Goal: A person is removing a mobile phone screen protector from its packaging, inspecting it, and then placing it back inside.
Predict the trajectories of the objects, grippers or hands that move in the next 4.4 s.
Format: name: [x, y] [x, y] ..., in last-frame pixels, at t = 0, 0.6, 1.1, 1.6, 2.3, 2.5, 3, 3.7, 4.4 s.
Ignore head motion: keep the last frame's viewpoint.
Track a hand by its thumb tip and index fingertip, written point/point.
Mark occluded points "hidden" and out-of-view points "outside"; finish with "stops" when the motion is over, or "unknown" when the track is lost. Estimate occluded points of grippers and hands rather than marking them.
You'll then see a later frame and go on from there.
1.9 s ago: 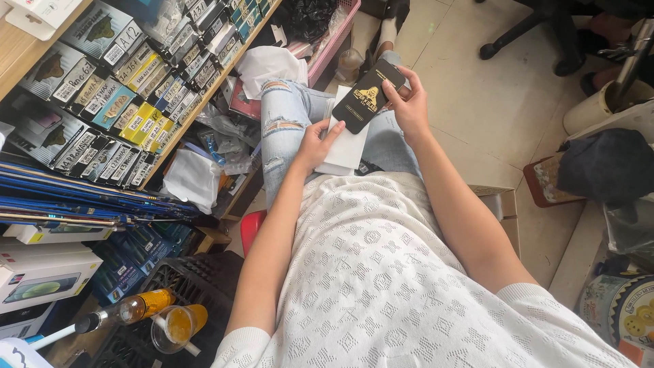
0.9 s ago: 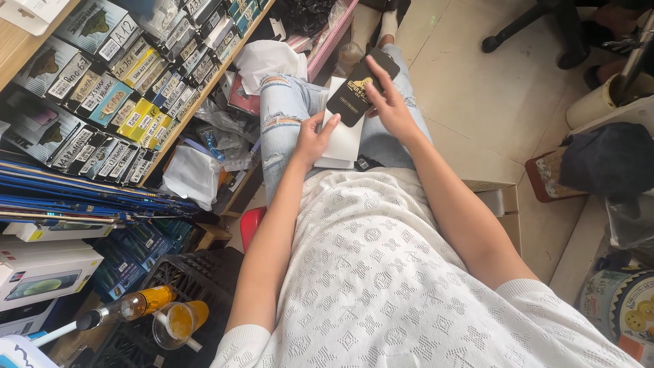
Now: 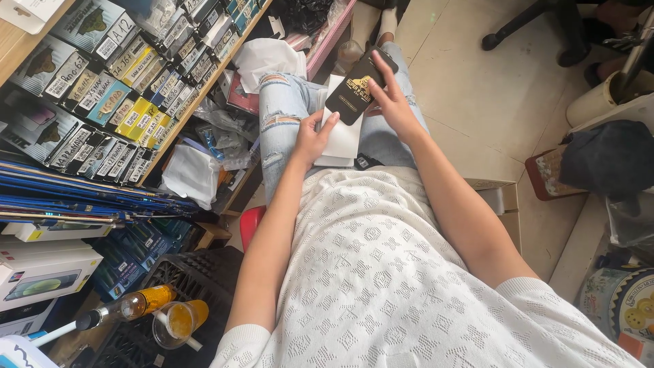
black screen protector with gold logo: [361, 87] [354, 80] [355, 81] [356, 82] [345, 73] [351, 79] [340, 72] [353, 79] [362, 87]
translucent white sleeve: [342, 139] [339, 135] [340, 135] [339, 135] [334, 130] [337, 131] [331, 129] [339, 132] [342, 138]
left hand: [343, 113]/[343, 119] [335, 111]/[336, 118] [333, 111]/[338, 111] [333, 112]/[338, 113] [330, 107]/[333, 114] [335, 108]/[337, 117] [326, 106]/[330, 113] [331, 110]/[337, 109] [336, 115]/[342, 118]
right hand: [370, 81]/[374, 52] [345, 107]/[334, 89] [362, 95]/[355, 69] [372, 83]/[369, 59] [343, 115]/[330, 105] [370, 84]/[370, 58] [343, 121]/[332, 106] [370, 87]/[371, 56] [382, 76]/[394, 45]

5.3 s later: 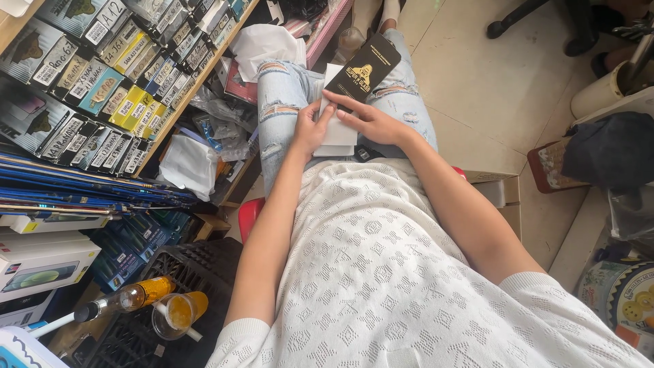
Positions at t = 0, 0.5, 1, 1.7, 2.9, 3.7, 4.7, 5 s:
black screen protector with gold logo: [362, 74] [363, 77] [364, 73] [388, 49] [362, 71] hidden hidden hidden
translucent white sleeve: [340, 130] [343, 129] [343, 127] [344, 124] [346, 119] [345, 117] [485, 195] [484, 195]
stack of white-sleeved screen protectors: [334, 151] [334, 152] [336, 152] [326, 89] [326, 89] [323, 88] hidden hidden
right hand: [334, 112]/[321, 92] [384, 63]/[390, 34] [370, 78]/[367, 76] [394, 57]/[395, 64] [373, 79]/[377, 51] [360, 92]/[363, 83] [505, 193]/[505, 192] [490, 207]/[492, 206]

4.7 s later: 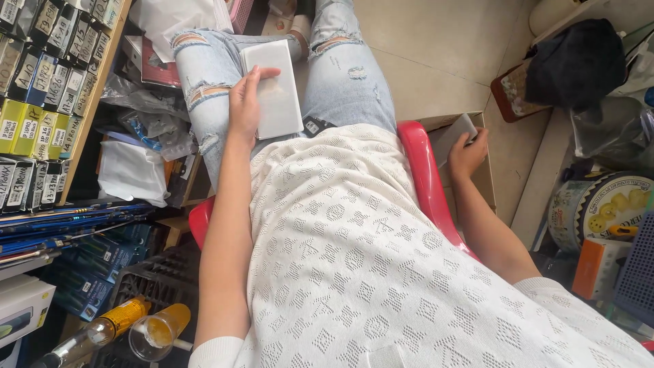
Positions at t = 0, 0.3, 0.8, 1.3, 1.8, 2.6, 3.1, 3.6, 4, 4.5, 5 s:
black screen protector with gold logo: hidden hidden hidden hidden hidden hidden hidden [306, 31] [302, 17] [335, 6] [298, 48]
translucent white sleeve: [274, 90] [275, 90] [275, 90] [273, 90] [278, 87] [284, 90] [284, 91] [290, 89] [288, 87] [277, 80] [282, 111]
stack of white-sleeved screen protectors: hidden hidden hidden hidden [245, 59] [252, 60] [253, 60] [258, 59] [256, 58] [247, 64] [275, 137]
left hand: [255, 70]/[279, 74] [257, 69]/[280, 73] [257, 69]/[280, 73] [261, 76]/[278, 69] [269, 81]/[274, 71] [285, 78]/[283, 76] [295, 87]/[286, 88] [301, 93]/[291, 83] [298, 88]/[288, 83] [282, 79]/[280, 80] [282, 76]/[285, 85]
right hand: [470, 135]/[470, 133] [457, 150]/[460, 149] [457, 155]/[462, 148] [439, 87]/[445, 75] [295, 32]/[296, 29] [296, 35]/[296, 42] [292, 38]/[292, 50] [312, 20]/[312, 29] [293, 20]/[297, 36] outside/[354, 4] [305, 22]/outside

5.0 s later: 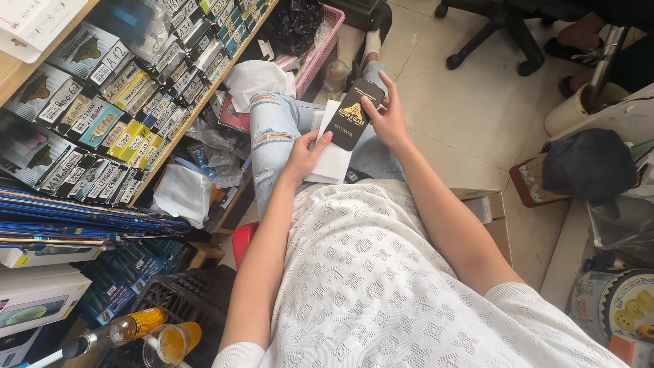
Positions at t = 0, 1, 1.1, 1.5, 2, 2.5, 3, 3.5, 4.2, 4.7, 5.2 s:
black screen protector with gold logo: [354, 114] [351, 113] [349, 111] [344, 105] [343, 107] [347, 109] [330, 97] [348, 109] [348, 109] [345, 105] [348, 110]
translucent white sleeve: [332, 158] [331, 159] [330, 157] [330, 154] [329, 153] [329, 157] [322, 148] [330, 157] stops
left hand: [339, 132]/[339, 140] [330, 134]/[336, 137] [328, 132]/[335, 134] [329, 128]/[330, 140] [329, 125]/[330, 138] [326, 131]/[334, 130] [312, 124]/[318, 128] [326, 132]/[333, 132] [333, 126]/[333, 138] [328, 125]/[330, 137] [326, 132]/[333, 132]
right hand: [362, 98]/[378, 71] [366, 95]/[369, 71] [360, 99]/[360, 75] [334, 130]/[320, 121] [342, 115]/[336, 93] [359, 99]/[362, 75] [336, 142]/[321, 141] [363, 97]/[369, 71] [349, 106]/[348, 84] [332, 143]/[320, 123] [356, 102]/[373, 70]

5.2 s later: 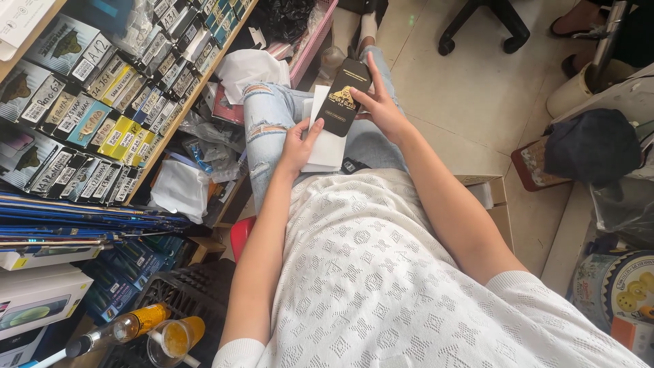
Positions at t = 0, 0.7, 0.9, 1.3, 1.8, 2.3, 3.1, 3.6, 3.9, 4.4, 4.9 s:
black screen protector with gold logo: [343, 97] [333, 106] [347, 90] [362, 66] [344, 80] [345, 86] [349, 77] hidden hidden hidden hidden
translucent white sleeve: [328, 147] [324, 155] [323, 142] [328, 141] [329, 141] [329, 141] [333, 122] [334, 127] [375, 91] [484, 169] [470, 198]
stack of white-sleeved screen protectors: [320, 169] [303, 107] [301, 107] [308, 108] [308, 108] [309, 109] [309, 109] [309, 108] hidden hidden hidden
left hand: [322, 121]/[329, 121] [315, 109]/[326, 119] [314, 113]/[320, 123] [328, 118]/[327, 126] [323, 117]/[329, 128] [321, 121]/[316, 137] [319, 120]/[323, 130] [319, 120]/[324, 131] [315, 117]/[333, 123] stops
right hand: [351, 89]/[369, 54] [333, 108]/[331, 100] [347, 87]/[346, 86] [365, 75]/[365, 70] [344, 94]/[342, 87] [354, 87]/[362, 61] [352, 91]/[356, 69] [348, 101]/[348, 96] [401, 72]/[402, 68] [513, 163]/[514, 163] [482, 205]/[488, 204]

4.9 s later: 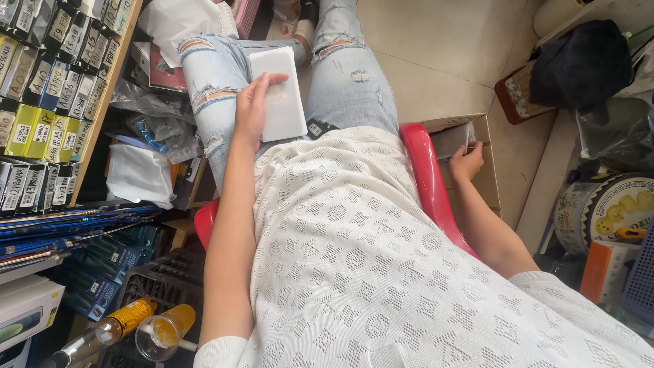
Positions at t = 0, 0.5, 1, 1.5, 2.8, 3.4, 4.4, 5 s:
black screen protector with gold logo: hidden hidden hidden hidden hidden [312, 21] [305, 44] [289, 40]
translucent white sleeve: [278, 94] [277, 94] [278, 92] [285, 91] [295, 88] [291, 81] [287, 111] [279, 105]
stack of white-sleeved screen protectors: hidden hidden hidden [256, 78] [263, 66] [262, 64] [263, 64] [277, 132]
left hand: [265, 74]/[287, 76] [268, 78]/[285, 72] [272, 87]/[281, 74] [278, 83]/[267, 58] [300, 89]/[293, 91] [285, 86]/[286, 77] [280, 83]/[287, 80] [273, 75]/[278, 82]
right hand: [463, 147]/[469, 145] [457, 118]/[465, 110] [318, 25]/[316, 24] [300, 48]/[299, 41] [308, 38]/[310, 46] [310, 30]/[315, 43] [317, 23]/[316, 31] [276, 76]/[256, 55]

